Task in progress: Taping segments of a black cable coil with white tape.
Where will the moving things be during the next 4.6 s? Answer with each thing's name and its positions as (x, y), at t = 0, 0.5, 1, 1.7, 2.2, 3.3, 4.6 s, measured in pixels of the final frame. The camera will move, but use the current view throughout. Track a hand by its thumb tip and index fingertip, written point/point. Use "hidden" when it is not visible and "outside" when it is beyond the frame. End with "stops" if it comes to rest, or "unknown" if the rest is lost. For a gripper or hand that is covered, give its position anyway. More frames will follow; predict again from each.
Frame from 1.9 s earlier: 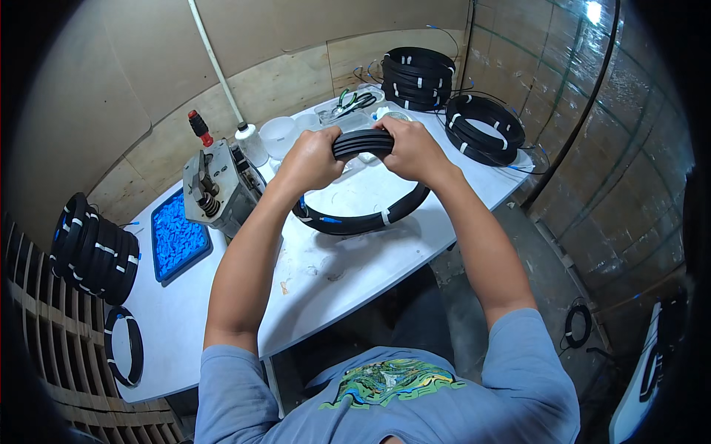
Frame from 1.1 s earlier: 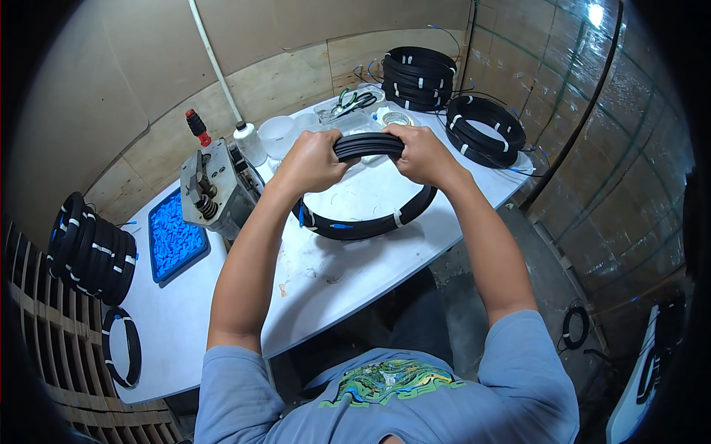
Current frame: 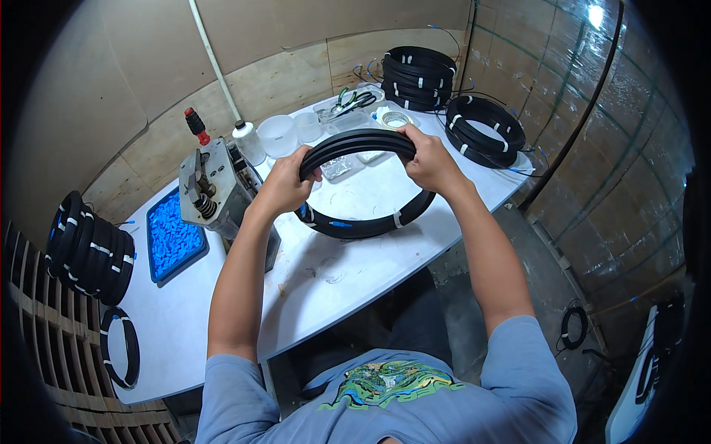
black cable coil: (364, 184) (364, 185) (361, 186) (361, 186) (362, 187) (365, 185) (386, 172)
left hand: (309, 176)/(317, 163) (325, 166)/(314, 167) (343, 161)/(329, 151) (353, 155)/(341, 149) (348, 158)/(338, 148) (349, 155)/(344, 146) (388, 173)/(363, 139)
right hand: (403, 157)/(397, 138) (404, 158)/(398, 139) (403, 156)/(393, 138) (399, 157)/(389, 137) (402, 156)/(375, 117) (398, 158)/(373, 126) (394, 120)/(395, 117)

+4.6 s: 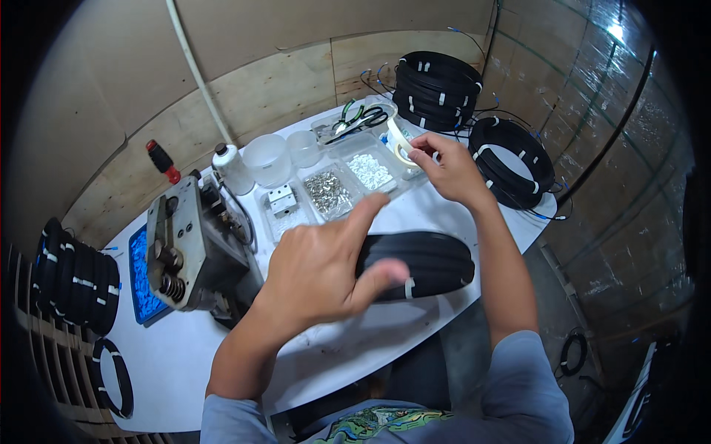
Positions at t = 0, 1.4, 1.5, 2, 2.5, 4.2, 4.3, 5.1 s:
black cable coil: (405, 265) (381, 271) (379, 271) (381, 271) (380, 267) (382, 254) stops
white tape roll: (401, 144) (406, 152) (404, 153) (405, 160) (397, 164) (421, 190) (422, 191) (418, 233)
left hand: (408, 271)/(375, 206) (396, 216)/(369, 161) (398, 220)/(373, 163) (396, 217)/(369, 175) (373, 192)/(358, 179) (357, 209)/(349, 197) (357, 209)/(350, 195) (364, 211)/(372, 182)
right hand: (414, 155)/(414, 150) (398, 187)/(399, 176) (397, 188)/(398, 175) (396, 189)/(399, 181) (395, 189)/(394, 176) (388, 131)/(420, 145) (389, 135)/(420, 148) (386, 181)/(390, 179)

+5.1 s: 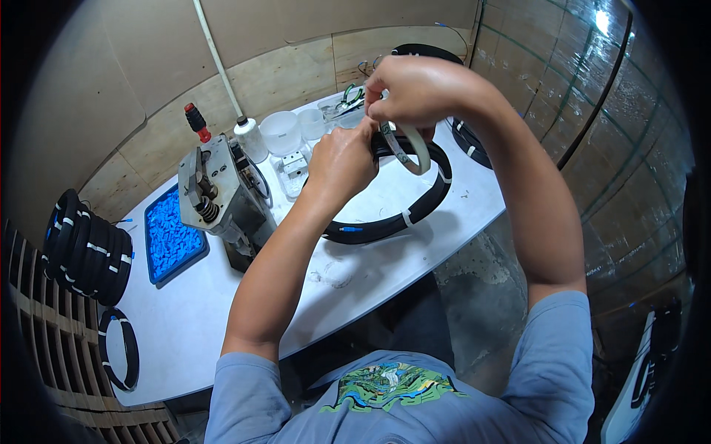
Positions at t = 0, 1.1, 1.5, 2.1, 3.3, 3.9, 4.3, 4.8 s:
white tape roll: (405, 147) (387, 198) (380, 187) (376, 177) (376, 104) (358, 107) (379, 172) (385, 185)
left hand: (366, 153)/(371, 131) (372, 156)/(368, 136) (384, 159)/(363, 139) (386, 162)/(364, 139) (364, 156)/(356, 140) (354, 151)/(345, 137) (355, 148)/(345, 135) (364, 151)/(351, 137)
right hand: (381, 113)/(384, 117) (378, 169)/(372, 177) (377, 170)/(372, 163) (379, 124)/(381, 126) (354, 113)/(355, 106) (353, 106)/(358, 95) (382, 225)/(385, 191) (376, 161)/(381, 168)

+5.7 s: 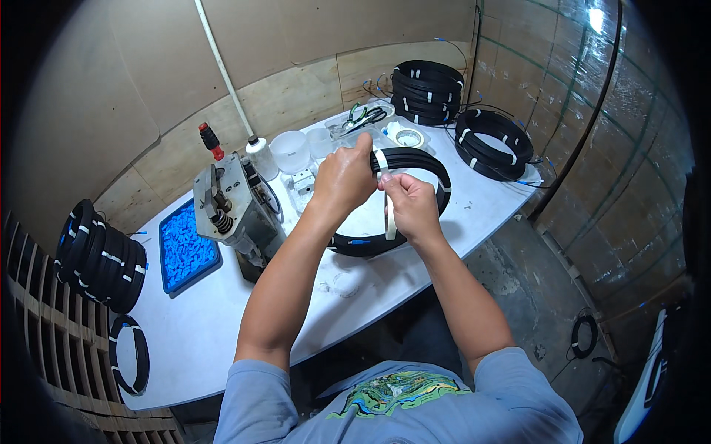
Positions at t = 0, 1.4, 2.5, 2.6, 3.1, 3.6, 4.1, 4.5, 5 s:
black cable coil: (384, 202) (384, 200) (409, 204) (411, 208) (414, 211) (391, 191) (389, 195) (386, 195) (373, 197)
white tape roll: (390, 214) (402, 177) (411, 127) (410, 131) stops
small white tape strip: hidden hidden hidden hidden hidden (334, 221) (354, 195) (369, 176) (385, 156)
left hand: (375, 171)/(362, 154) (398, 176)/(363, 155) (373, 215)/(376, 195) (371, 224)/(376, 205) (377, 230)/(381, 200) (379, 174)/(381, 150) (361, 176)/(356, 162) (392, 177)/(388, 148) (350, 175)/(341, 160)
right hand: (384, 175)/(377, 188) (399, 175)/(395, 176) (414, 138)/(413, 137) (410, 142)/(411, 143) (410, 149)/(409, 147) (413, 170)/(393, 141) (436, 174)/(433, 151) (410, 167)/(400, 145) (415, 178)/(416, 169)

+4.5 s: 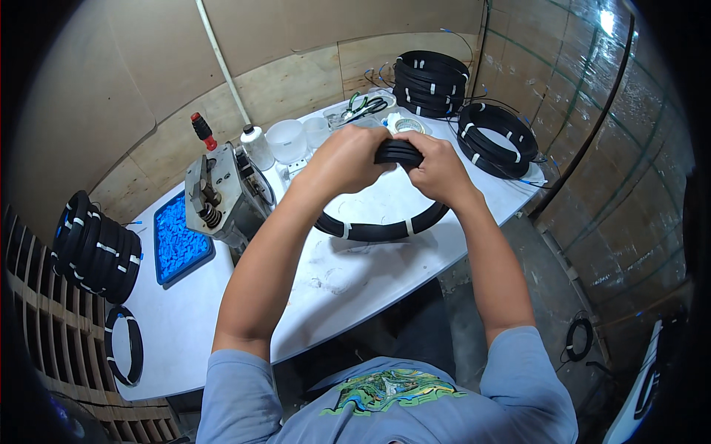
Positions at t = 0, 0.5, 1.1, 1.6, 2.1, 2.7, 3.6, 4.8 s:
black cable coil: (382, 191) (369, 192) (362, 200) (359, 200) (372, 205) (368, 208) (383, 204) (375, 194)
white tape roll: (409, 127) (409, 127) (409, 127) (409, 127) (409, 127) (409, 127) (408, 131) (382, 101)
small white tape strip: (364, 170) (382, 149) (364, 157) (360, 157) (371, 136) hidden hidden hidden
left hand: (389, 172)/(385, 141) (344, 168)/(335, 152) (346, 174)/(341, 158) (339, 172)/(336, 161) (349, 179)/(352, 164) (338, 187)/(342, 168) (360, 206)/(355, 185) (371, 146)/(363, 117)
right hand: (408, 162)/(398, 139) (413, 172)/(415, 164) (401, 171)/(396, 155) (384, 173)/(382, 141) (375, 113)/(375, 116) (421, 147)/(423, 146) (424, 147)/(422, 142) (381, 126)/(381, 119)

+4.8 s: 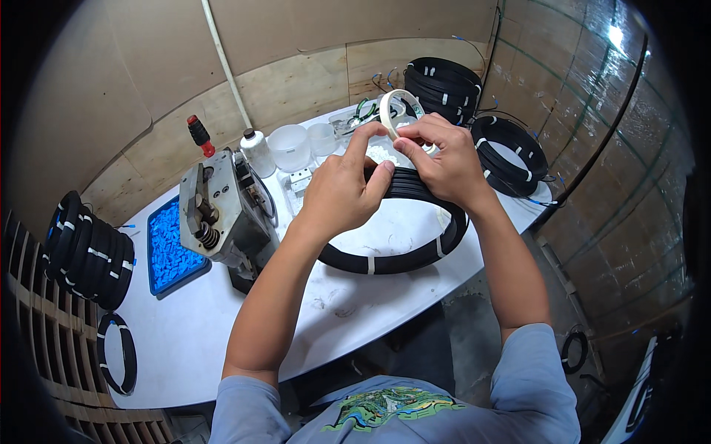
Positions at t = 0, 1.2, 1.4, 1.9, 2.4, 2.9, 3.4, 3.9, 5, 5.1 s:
white tape roll: (402, 115) (387, 140) (381, 140) (436, 122) (421, 159) (402, 160) (393, 187) (429, 151) (397, 227) (390, 245)
left hand: (389, 166)/(380, 132) (370, 153)/(361, 151) (367, 155)/(359, 155) (363, 189)/(351, 176) (380, 183)/(370, 167) (376, 176)/(365, 153) (378, 177)/(382, 154) (385, 180)/(371, 159) (373, 174)/(371, 154) (377, 177)/(372, 158)
right hand: (401, 145)/(400, 136) (385, 161)/(383, 151) (388, 157)/(383, 147) (446, 94)/(443, 98) (398, 118)/(411, 121) (381, 131)/(390, 131) (393, 138)/(394, 146) (396, 114)/(398, 126) (385, 175)/(391, 167) (393, 200)/(396, 201)

